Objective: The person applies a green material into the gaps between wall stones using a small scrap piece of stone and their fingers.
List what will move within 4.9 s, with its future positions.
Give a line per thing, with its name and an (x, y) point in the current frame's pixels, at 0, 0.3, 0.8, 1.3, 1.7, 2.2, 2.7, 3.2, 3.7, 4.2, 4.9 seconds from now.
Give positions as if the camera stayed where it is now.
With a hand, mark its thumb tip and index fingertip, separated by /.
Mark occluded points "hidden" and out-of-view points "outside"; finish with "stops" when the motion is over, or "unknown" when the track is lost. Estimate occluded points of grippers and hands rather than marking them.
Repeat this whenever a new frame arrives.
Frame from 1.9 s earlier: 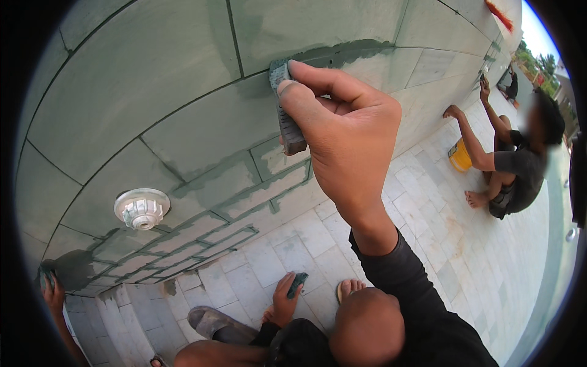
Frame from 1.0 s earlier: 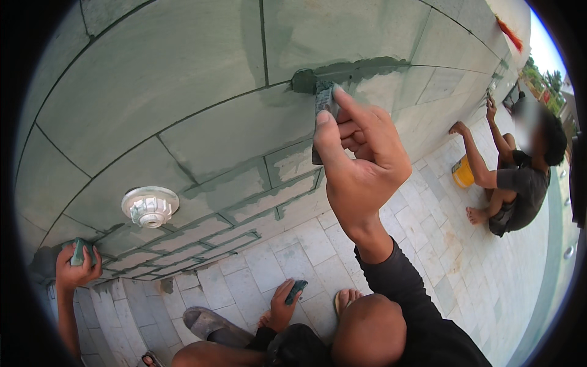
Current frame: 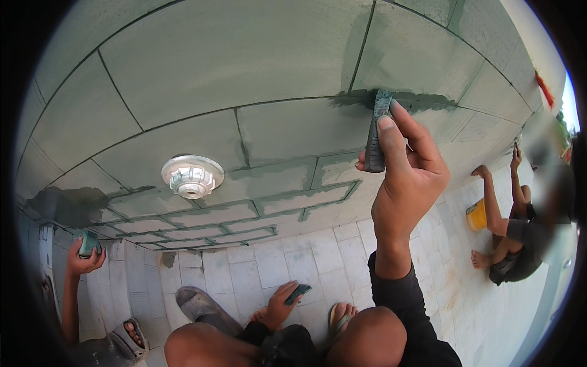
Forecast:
narrow dark stone strip with green tip: (377, 131) (297, 149) (286, 192) (182, 123) (196, 139) (184, 137) (166, 153) (190, 157) (200, 160) (217, 141) (236, 127)
right hand: (379, 125)/(389, 106) (295, 140)/(299, 117) (305, 211)/(281, 174) (214, 132)/(158, 133) (210, 150)/(174, 133) (194, 149)/(166, 135) (180, 151)/(142, 137) (209, 157)/(164, 140) (216, 161)/(171, 150) (233, 144)/(188, 130) (259, 143)/(212, 130)

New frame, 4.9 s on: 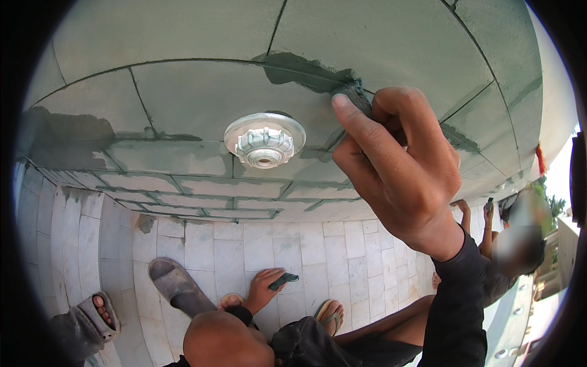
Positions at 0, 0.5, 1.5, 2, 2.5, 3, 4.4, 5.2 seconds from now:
narrow dark stone strip with green tip: (361, 108) (320, 275) (308, 281) (305, 280) (301, 283) (304, 248) (374, 141) (407, 133)
left hand: (285, 284)/(284, 271) (282, 284)/(284, 272) (273, 280)/(277, 270) (280, 282)/(283, 274) (278, 285)/(282, 276) (268, 279)/(270, 271) stops
right hand: (366, 131)/(347, 101) (322, 275)/(315, 271) (311, 276)/(302, 276) (306, 274)/(298, 276) (302, 278)/(296, 282) (315, 247)/(296, 233) (361, 150)/(381, 109) (404, 147)/(401, 119)

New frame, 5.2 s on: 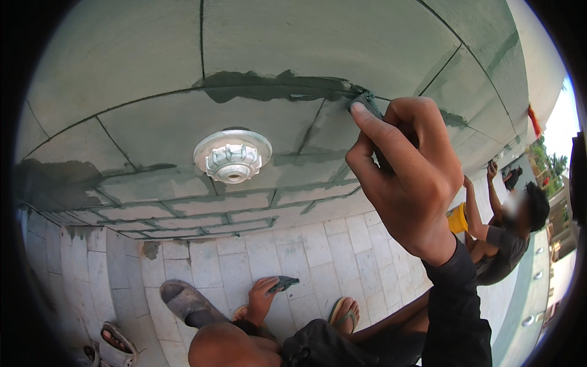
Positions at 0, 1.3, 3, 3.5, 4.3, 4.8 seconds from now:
narrow dark stone strip with green tip: (374, 124) (362, 130) (347, 151) (344, 135) (302, 137) (335, 120)
right hand: (375, 138)/(363, 111) (368, 115)/(385, 100) (345, 149)/(356, 115) (334, 152)/(356, 112) (294, 138)/(294, 102) (324, 128)/(336, 106)

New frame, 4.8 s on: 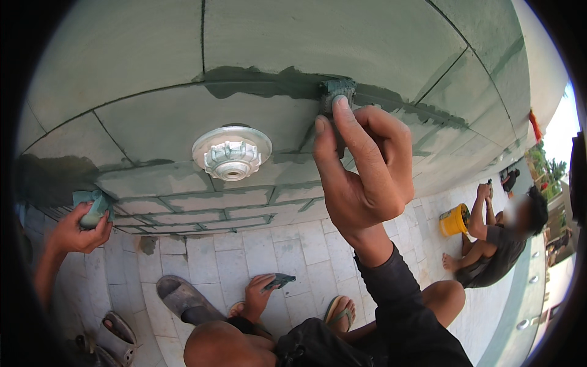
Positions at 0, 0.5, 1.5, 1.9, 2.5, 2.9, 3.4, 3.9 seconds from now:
narrow dark stone strip with green tip: (337, 117) (336, 120) (234, 158) (307, 52) (256, 82) (254, 67) (247, 79) (195, 92)
right hand: (325, 125)/(338, 103) (340, 119)/(356, 83) (230, 150)/(242, 100) (317, 97)/outside (303, 100)/(245, 78) (300, 106)/(233, 73) (259, 79)/(212, 46) (233, 117)/(160, 109)

